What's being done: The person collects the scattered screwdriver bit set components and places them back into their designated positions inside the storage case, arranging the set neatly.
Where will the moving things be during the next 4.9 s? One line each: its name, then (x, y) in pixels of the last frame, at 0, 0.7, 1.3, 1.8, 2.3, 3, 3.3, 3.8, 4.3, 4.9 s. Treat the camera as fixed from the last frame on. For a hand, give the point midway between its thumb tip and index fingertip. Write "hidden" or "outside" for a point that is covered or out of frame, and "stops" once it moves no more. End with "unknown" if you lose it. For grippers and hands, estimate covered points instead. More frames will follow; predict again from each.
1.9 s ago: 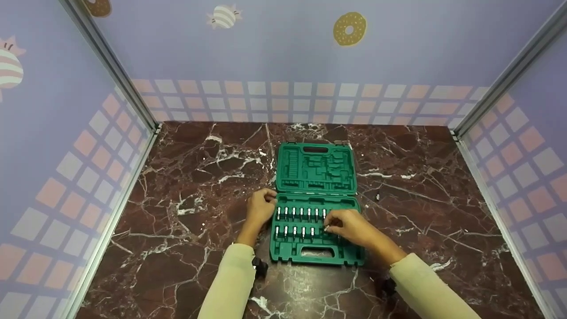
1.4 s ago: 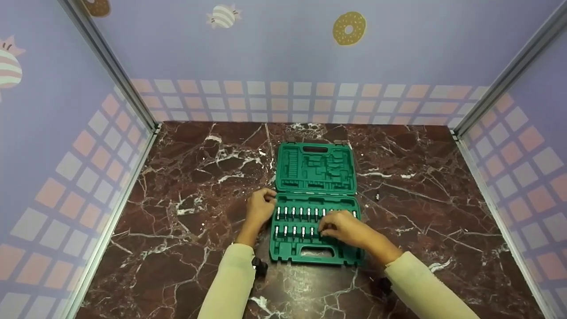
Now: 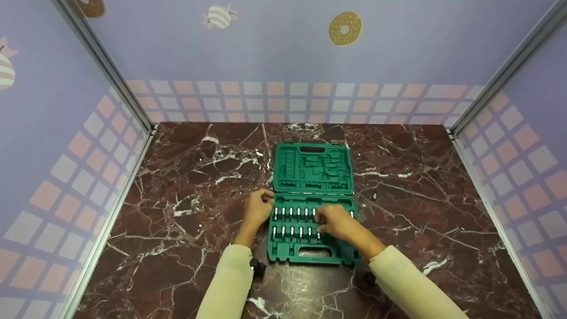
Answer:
right hand: (314, 224) (313, 223) (315, 221) (331, 206) (353, 195) (369, 192) stops

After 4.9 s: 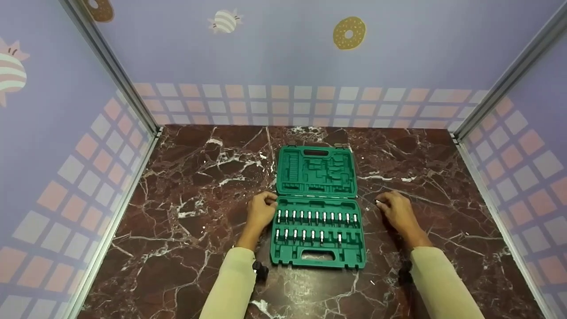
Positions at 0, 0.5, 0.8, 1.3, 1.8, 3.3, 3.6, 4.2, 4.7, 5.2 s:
silver socket screwdriver bit: (377, 203) (378, 204) (376, 203) (370, 206) (356, 214) (332, 232) stops
right hand: (374, 198) (374, 199) (373, 198) (365, 200) (351, 210) (326, 231) stops

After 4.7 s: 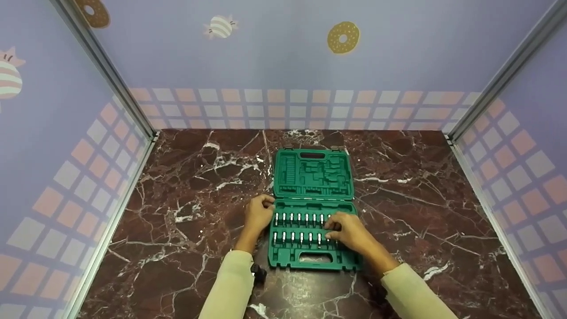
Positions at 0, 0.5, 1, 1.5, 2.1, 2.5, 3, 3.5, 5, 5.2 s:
green plastic tool case: (315, 209) (315, 209) (315, 209) (315, 209) (313, 208) (314, 209) (314, 206) (316, 198) (318, 187) (319, 186)
silver socket screwdriver bit: (319, 239) (319, 239) (319, 239) (319, 239) (319, 239) (319, 239) (319, 239) (319, 239) (320, 217) (320, 214)
silver socket screwdriver bit: (328, 237) (328, 237) (328, 237) (328, 237) (328, 237) (328, 237) (328, 237) (328, 237) (329, 217) (329, 213)
left hand: (271, 200) (271, 200) (268, 187) (269, 171) (269, 169) (274, 174) (273, 173) (274, 164) (276, 151) (276, 151)
right hand: (321, 229) (322, 229) (330, 213) (347, 180) (348, 171) (348, 172) (349, 170) (353, 163) (359, 152) (360, 152)

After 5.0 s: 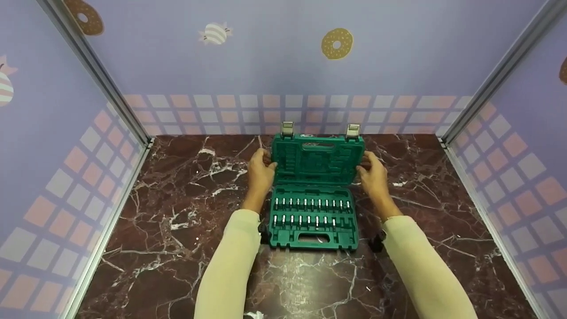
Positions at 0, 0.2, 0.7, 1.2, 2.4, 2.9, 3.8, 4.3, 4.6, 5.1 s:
green plastic tool case: (315, 192) (315, 191) (316, 192) (316, 196) (316, 205) (317, 204) (316, 205) (316, 202) (315, 200) (315, 197)
left hand: (272, 157) (272, 156) (272, 151) (272, 156) (268, 177) (270, 179) (271, 189) (271, 195) (271, 197) (274, 203)
right hand: (355, 157) (355, 156) (356, 157) (361, 158) (364, 183) (366, 185) (360, 194) (357, 201) (355, 204) (353, 210)

